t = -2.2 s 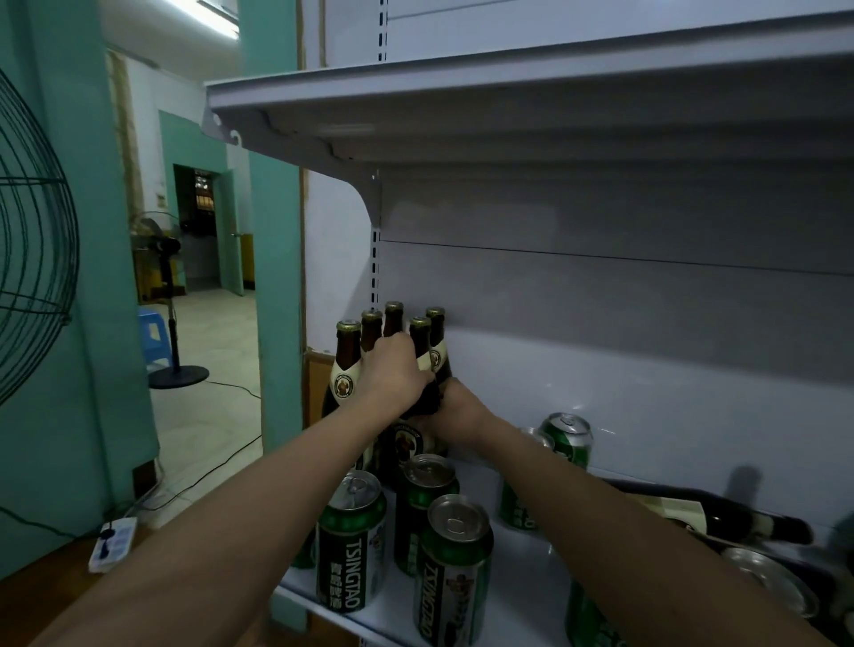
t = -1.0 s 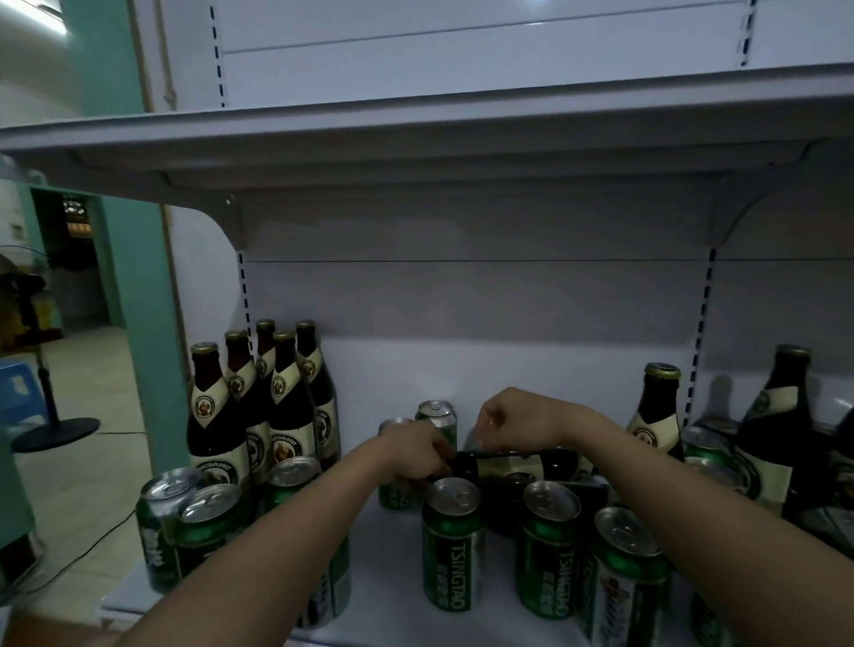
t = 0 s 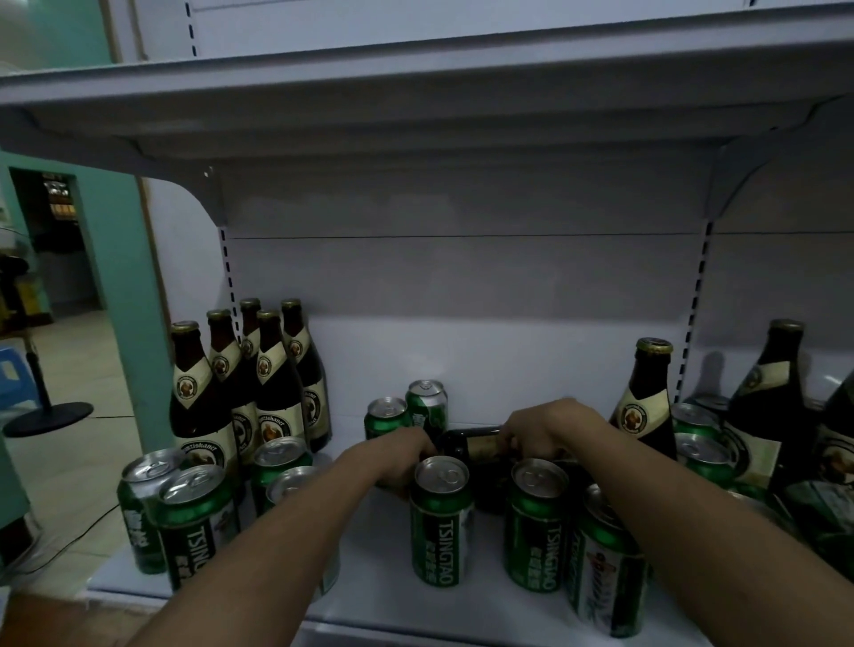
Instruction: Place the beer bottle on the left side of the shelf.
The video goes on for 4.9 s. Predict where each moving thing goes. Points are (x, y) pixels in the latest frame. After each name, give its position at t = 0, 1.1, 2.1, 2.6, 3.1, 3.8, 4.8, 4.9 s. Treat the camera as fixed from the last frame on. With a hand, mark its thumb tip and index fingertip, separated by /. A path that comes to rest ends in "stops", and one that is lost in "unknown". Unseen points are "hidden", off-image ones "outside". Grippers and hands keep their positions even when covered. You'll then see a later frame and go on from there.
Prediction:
brown beer bottle with cream label: (491, 480) (457, 352) (299, 328) (274, 316) (240, 323) (253, 390) (250, 398) (250, 398)
left hand: (412, 492)/(426, 476) (415, 288)/(426, 288) (315, 271)/(289, 254) (285, 258)/(266, 242) (259, 278)/(239, 259) (272, 359)/(254, 339) (289, 469)/(287, 442) (311, 511)/(303, 466)
right hand: (528, 458)/(502, 455) (462, 351)/(443, 322) (445, 404)/(437, 409) (285, 346)/(308, 308) (238, 351)/(262, 302) (247, 411)/(273, 383) (295, 415)/(299, 415) (289, 460)/(300, 452)

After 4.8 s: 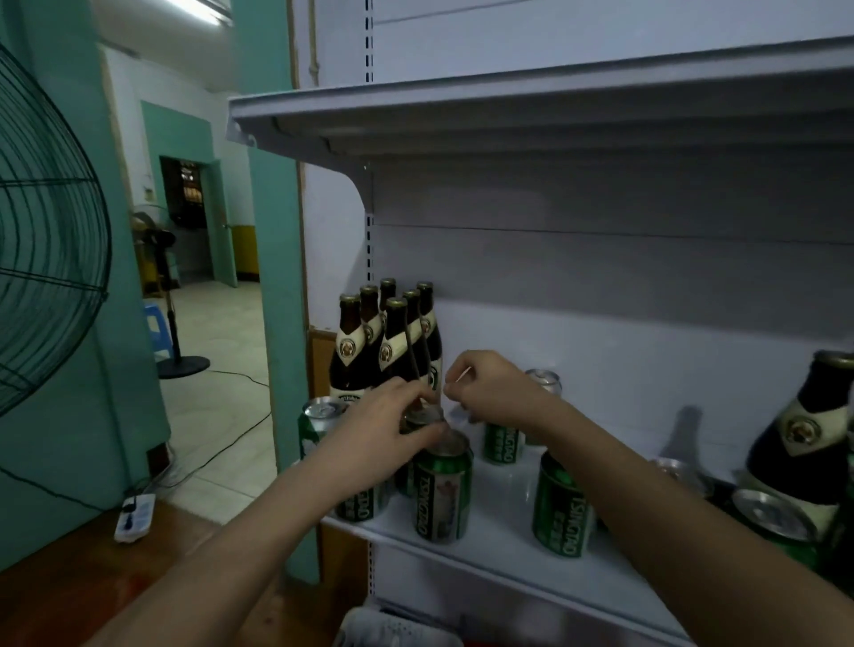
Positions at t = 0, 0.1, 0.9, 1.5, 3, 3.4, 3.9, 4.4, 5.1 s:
brown beer bottle with cream label: (798, 454) (798, 454) (798, 454) (798, 454) (820, 384) (752, 325) (573, 305) (495, 326) (464, 361)
left hand: (449, 426)/(442, 403) (463, 465)/(449, 427) (525, 394)/(494, 362) (551, 407)/(535, 401) (816, 291)/(790, 278) (742, 220)/(706, 225) (602, 271)/(558, 221) (510, 306)/(485, 262) (472, 346)/(455, 323)
right hand: (445, 383)/(446, 384) (442, 419)/(446, 415) (544, 387)/(545, 376) (564, 417)/(582, 411) (839, 376)/(821, 349) (755, 330)/(757, 293) (573, 312)/(579, 299) (485, 329)/(494, 319) (456, 363)/(472, 346)

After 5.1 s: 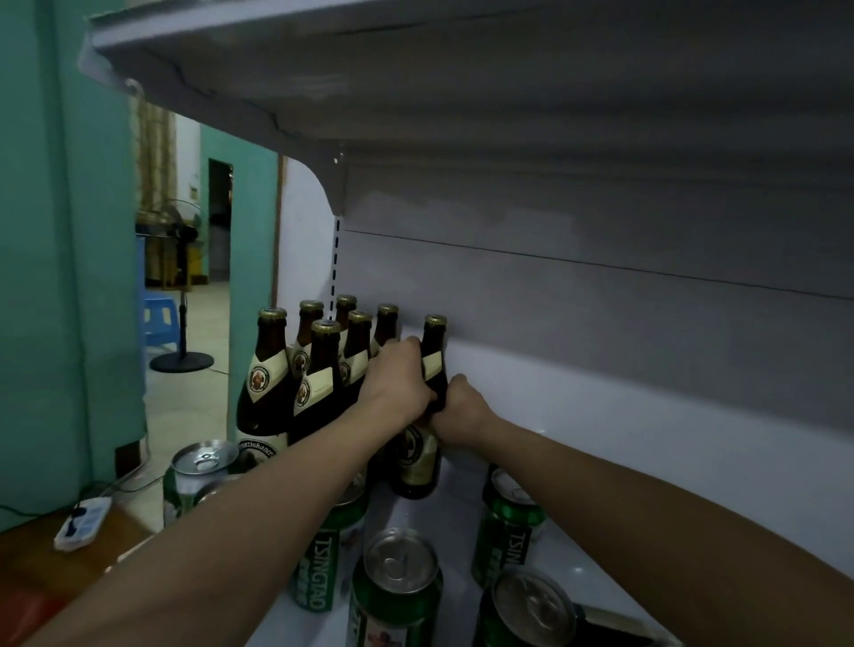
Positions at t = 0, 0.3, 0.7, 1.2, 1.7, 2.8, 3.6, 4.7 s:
brown beer bottle with cream label: (614, 630) (614, 630) (614, 630) (614, 630) outside (748, 512) (664, 381) (440, 378)
left hand: (434, 394)/(418, 361) (427, 390)/(417, 359) (510, 372)/(512, 357) (702, 592)/(697, 555) (619, 612)/(638, 604) (761, 585)/(726, 512) (683, 494)/(603, 374) (426, 394)/(422, 349)
right hand: (415, 411)/(442, 391) (417, 414)/(443, 393) (515, 379)/(515, 375) (712, 556)/(687, 534) outside/(686, 622) (799, 525)/(735, 431) (756, 302)/(724, 336) (445, 301)/(460, 291)

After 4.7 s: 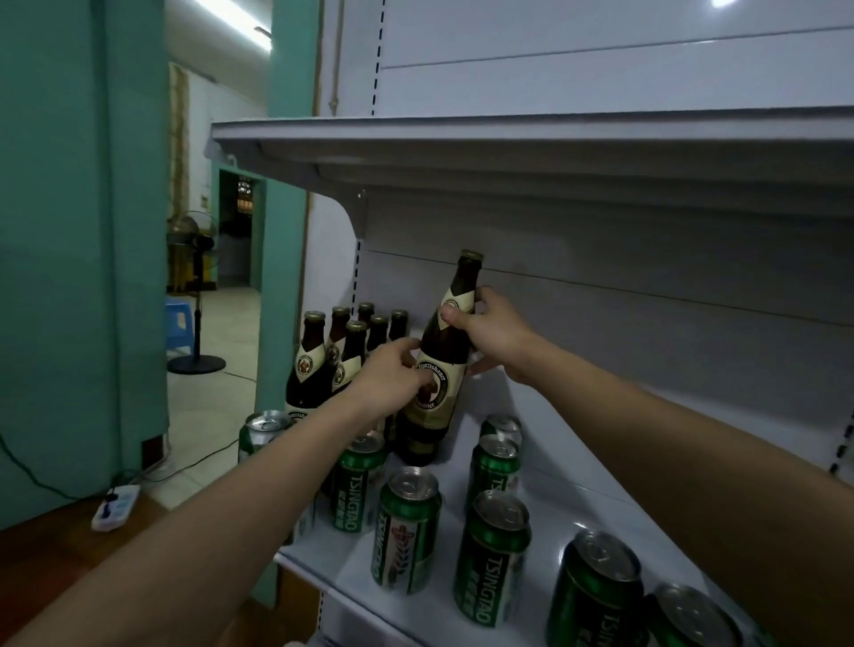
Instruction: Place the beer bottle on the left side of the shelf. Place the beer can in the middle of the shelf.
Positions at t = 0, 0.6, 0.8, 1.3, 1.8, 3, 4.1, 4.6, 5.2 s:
brown beer bottle with cream label: (440, 363) (414, 400) (410, 406) (402, 397) stops
green Tsingtao beer can: (491, 558) (491, 558) (491, 558) (491, 558) (491, 558) (491, 558) (491, 558) (498, 548) (612, 557)
green Tsingtao beer can: (594, 596) (594, 596) (594, 596) (594, 596) (592, 607) (624, 524) stops
green Tsingtao beer can: (687, 624) (687, 624) (687, 624) (687, 624) outside (677, 538) stops
green Tsingtao beer can: outside outside outside outside outside outside (658, 568) (683, 573) (683, 573)
left hand: (430, 373)/(427, 342) (414, 386)/(424, 378) (415, 387)/(422, 381) (482, 382)/(498, 372) (636, 612)/(630, 521) outside (655, 584)/(657, 514) (552, 580)/(488, 523) (631, 584)/(618, 530)
right hand: (444, 307)/(455, 300) (405, 366)/(411, 362) (405, 376)/(417, 363) (517, 360)/(513, 370) (681, 583)/(672, 524) outside outside/(684, 573) outside/(645, 636) outside/(690, 617)

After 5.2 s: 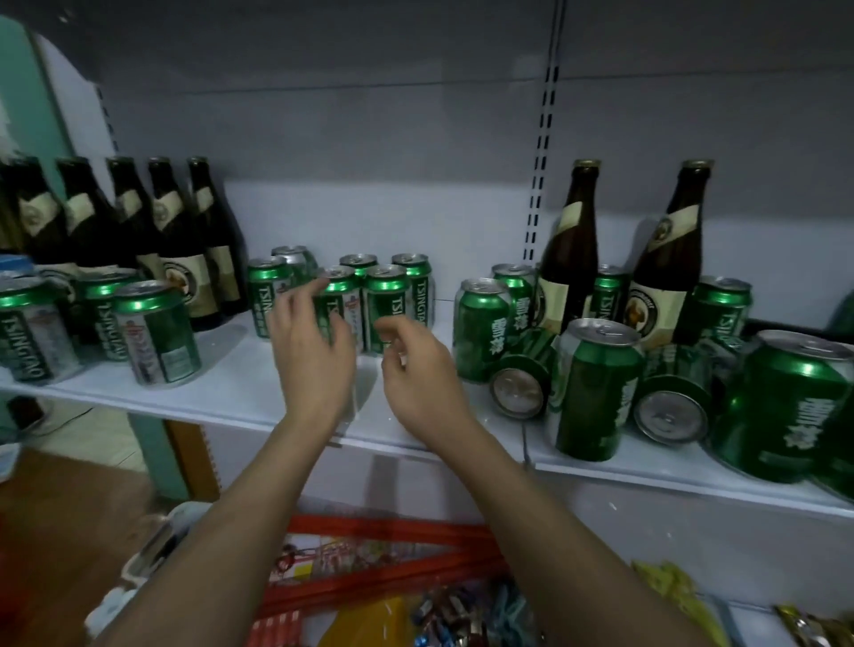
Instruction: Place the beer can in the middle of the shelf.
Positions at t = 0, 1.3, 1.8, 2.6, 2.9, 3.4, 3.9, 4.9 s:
green Snow beer can: (592, 390) (362, 346) (350, 333) stops
green Tsingtao beer can: (524, 375) (524, 375) (524, 375) (523, 378) (516, 352) (499, 359) (428, 339) (427, 334)
green Tsingtao beer can: (671, 394) (671, 394) (671, 394) (671, 394) (671, 394) (671, 394) (671, 394) (613, 378)
left hand: (335, 315)/(322, 278) (351, 301)/(356, 278) (444, 310)/(452, 295) (507, 369)/(504, 340) (524, 406)/(510, 317) (507, 390)/(487, 300) (455, 345)/(409, 286) (596, 378)/(587, 347)
right hand: (393, 347)/(375, 325) (365, 299)/(364, 296) (484, 294)/(474, 292) (533, 412)/(521, 339) (520, 378)/(535, 309) (514, 363)/(527, 309) (482, 427)/(456, 368) (616, 390)/(581, 344)

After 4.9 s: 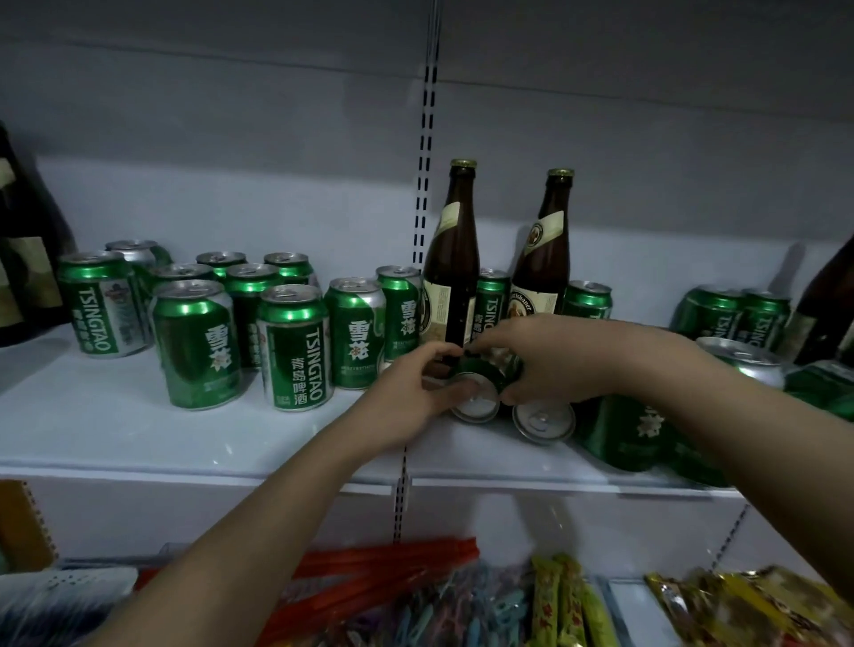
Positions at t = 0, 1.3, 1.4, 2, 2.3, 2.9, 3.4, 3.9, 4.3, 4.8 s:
green Tsingtao beer can: (482, 382) (409, 345) (395, 349) (347, 348) (353, 335) (363, 331) stops
green Tsingtao beer can: (546, 407) (546, 407) (546, 407) (546, 407) (546, 407) (546, 407) (549, 391) (485, 313) (441, 314) (423, 345)
left hand: (476, 382)/(469, 350) (443, 372)/(413, 280) (427, 371)/(403, 283) (363, 364)/(356, 289) (346, 348)/(346, 275) (539, 364)/(517, 338) (563, 394)/(534, 357) (485, 290)/(467, 253) (445, 273)/(433, 245) (425, 334)/(415, 302)
right hand: (494, 394)/(463, 348) (410, 324)/(417, 290) (397, 323)/(405, 294) (340, 311)/(365, 301) (351, 327)/(367, 299) (515, 327)/(507, 322) (572, 390)/(512, 365) (493, 328)/(473, 294) (453, 309)/(435, 336) (427, 349)/(429, 335)

